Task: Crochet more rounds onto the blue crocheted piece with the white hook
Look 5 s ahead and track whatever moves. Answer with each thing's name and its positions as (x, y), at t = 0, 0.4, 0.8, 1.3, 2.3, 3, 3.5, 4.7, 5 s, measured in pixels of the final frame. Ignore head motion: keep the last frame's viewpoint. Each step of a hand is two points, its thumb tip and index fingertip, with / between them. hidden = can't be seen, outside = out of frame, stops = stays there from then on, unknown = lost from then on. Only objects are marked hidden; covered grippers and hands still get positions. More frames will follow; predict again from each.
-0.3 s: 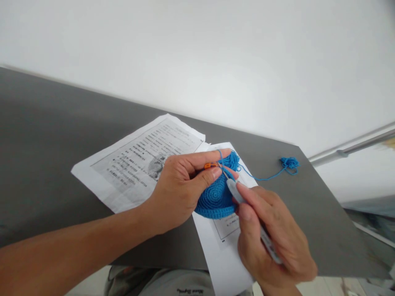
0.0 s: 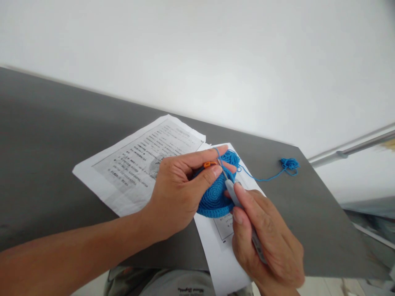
white crochet hook: (243, 214) (240, 212) (235, 195) (238, 194) (275, 222) (252, 199) (249, 203) (255, 223) (245, 237)
blue crocheted piece: (216, 196) (214, 195) (215, 195) (214, 197) (210, 195) (219, 196) (220, 202) (218, 208) (213, 207)
orange stitch marker: (207, 164) (211, 162) (212, 162) (213, 164) (212, 172) (210, 169) hidden (214, 172) (215, 170)
left hand: (227, 165)/(232, 150) (235, 166)/(234, 152) (237, 165)/(235, 150) (238, 168)/(238, 156) (224, 177)/(232, 176) (225, 176)/(231, 170) (231, 176)/(235, 156) (235, 177)/(238, 141) (239, 178)/(242, 146)
right hand: (231, 211)/(239, 188) (225, 216)/(236, 194) (226, 214)/(236, 193) (241, 220)/(232, 205) (281, 234)/(266, 210) (246, 193)/(238, 183) (243, 201)/(243, 188) (245, 224)/(253, 200) (223, 215)/(243, 201)

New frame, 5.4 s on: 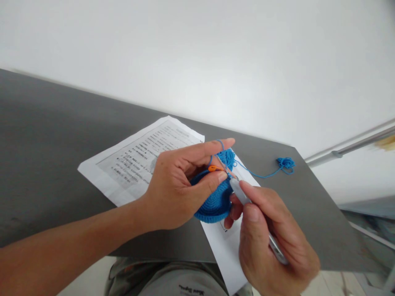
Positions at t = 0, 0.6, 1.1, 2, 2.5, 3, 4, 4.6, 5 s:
white crochet hook: (249, 207) (244, 214) (256, 210) (264, 224) (258, 225) (264, 229) (246, 184) (241, 179) (248, 182)
blue crocheted piece: (214, 200) (207, 208) (209, 213) (201, 218) (196, 220) (196, 225) (214, 200) (215, 193) (217, 187)
orange stitch marker: (212, 169) (213, 169) (214, 174) (211, 184) (209, 187) (210, 193) (212, 169) (210, 168) (217, 166)
left hand: (228, 173)/(231, 144) (233, 180)/(247, 149) (236, 189)/(249, 162) (221, 208)/(244, 183) (219, 207)/(238, 190) (221, 211)/(239, 205) (230, 184)/(235, 161) (226, 176)/(227, 155) (218, 167)/(217, 157)
right hand: (239, 208)/(243, 182) (227, 219)/(250, 207) (254, 221)/(254, 206) (293, 258)/(271, 235) (298, 264)/(263, 241) (289, 258)/(268, 239) (252, 180)/(245, 176) (222, 169)/(219, 164) (227, 173)/(227, 164)

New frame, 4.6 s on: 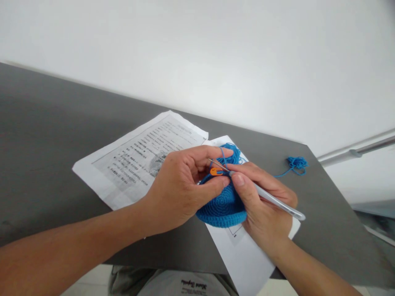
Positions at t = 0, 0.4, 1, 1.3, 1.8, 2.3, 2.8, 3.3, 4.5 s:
white crochet hook: (254, 188) (262, 192) (260, 196) (257, 196) (256, 197) (253, 200) (251, 195) (258, 198) (250, 192)
blue crocheted piece: (222, 204) (224, 196) (222, 197) (220, 196) (218, 198) (216, 198) (217, 197) (219, 195) (216, 195)
orange stitch marker: (215, 172) (224, 171) (223, 173) (221, 171) (219, 173) (217, 171) (220, 173) (224, 168) hidden
left hand: (235, 183)/(236, 157) (225, 172)/(223, 159) (225, 177)/(227, 161) (224, 173)/(225, 158) (224, 174)/(223, 154) (224, 173)/(221, 150) (215, 170)/(222, 153) (228, 169)/(225, 150) (184, 167)/(192, 172)
right hand: (230, 174)/(227, 168) (235, 178)/(237, 170) (235, 181)/(231, 173) (229, 180)/(225, 175) (226, 180)/(220, 178) (225, 185)/(216, 179) (225, 180)/(219, 180) (231, 178)/(225, 178) (224, 180)/(220, 167)

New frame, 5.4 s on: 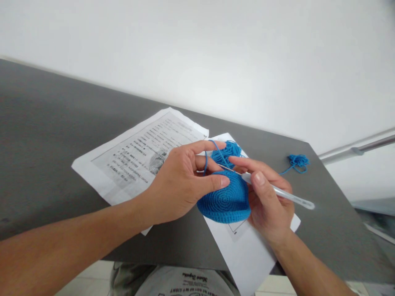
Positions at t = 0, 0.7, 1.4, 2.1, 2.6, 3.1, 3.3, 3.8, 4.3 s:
white crochet hook: (265, 185) (268, 179) (269, 178) (267, 177) (271, 179) (276, 183) (279, 185) (284, 188) (286, 191)
blue crocheted piece: (224, 198) (222, 197) (222, 194) (219, 185) (221, 189) stops
left hand: (240, 183)/(228, 148) (239, 180)/(225, 148) (236, 178)/(226, 146) (225, 170)/(222, 132) (229, 174)/(218, 131) (227, 178)/(218, 134) (229, 173)/(218, 134) stops
right hand: (250, 172)/(233, 162) (261, 171)/(248, 165) (255, 170)/(252, 162) (258, 178)/(253, 165) (260, 179)/(258, 165) (264, 181)/(258, 170) (267, 184)/(259, 172) stops

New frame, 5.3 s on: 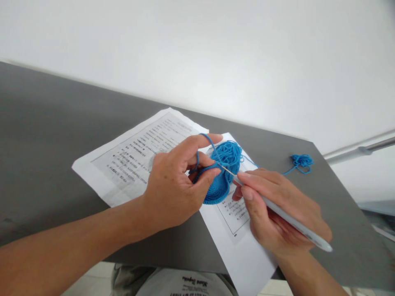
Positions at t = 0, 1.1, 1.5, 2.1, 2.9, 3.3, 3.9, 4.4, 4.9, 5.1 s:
white crochet hook: (270, 205) (248, 220) (240, 225) (235, 214) (275, 247) (322, 238) (289, 200) (276, 202) (303, 219) (329, 238)
blue crocheted piece: (217, 186) (211, 202) (209, 199) (207, 190) (206, 193) (208, 202) (213, 207) (206, 210) (203, 224) (201, 226)
left hand: (217, 170)/(220, 142) (237, 176)/(219, 137) (230, 178)/(210, 125) (218, 169)/(206, 120) (215, 176)/(222, 130) (220, 188)/(232, 135) (235, 190)/(233, 139) (232, 196)/(231, 143) (233, 214)/(240, 162) (232, 219)/(241, 168)

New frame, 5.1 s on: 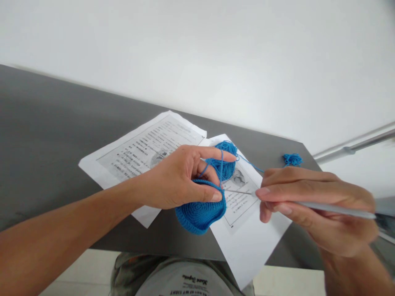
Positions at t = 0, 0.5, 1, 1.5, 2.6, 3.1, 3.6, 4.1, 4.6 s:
white crochet hook: (297, 203) (309, 206) (260, 177) (254, 177) (254, 179) (240, 209) (264, 221) (258, 222) (263, 203)
blue crocheted piece: (201, 210) (199, 216) (203, 200) (214, 195) (212, 194) (209, 189) (210, 203) (208, 201) (213, 194)
left hand: (227, 201)/(235, 161) (228, 212)/(240, 172) (224, 185)/(230, 146) (230, 175)/(226, 138) (235, 175)/(221, 133) (225, 175)/(216, 128) (240, 175)/(229, 122) (238, 179)/(224, 117) (228, 172)/(212, 125)
right hand: (272, 202)/(261, 192) (276, 207)/(267, 200) (262, 171)/(251, 169) (256, 171)/(247, 167) (261, 175)/(252, 170) (218, 199)/(232, 173) (236, 210)/(246, 190) (249, 221)/(257, 200) (269, 187)/(253, 183)

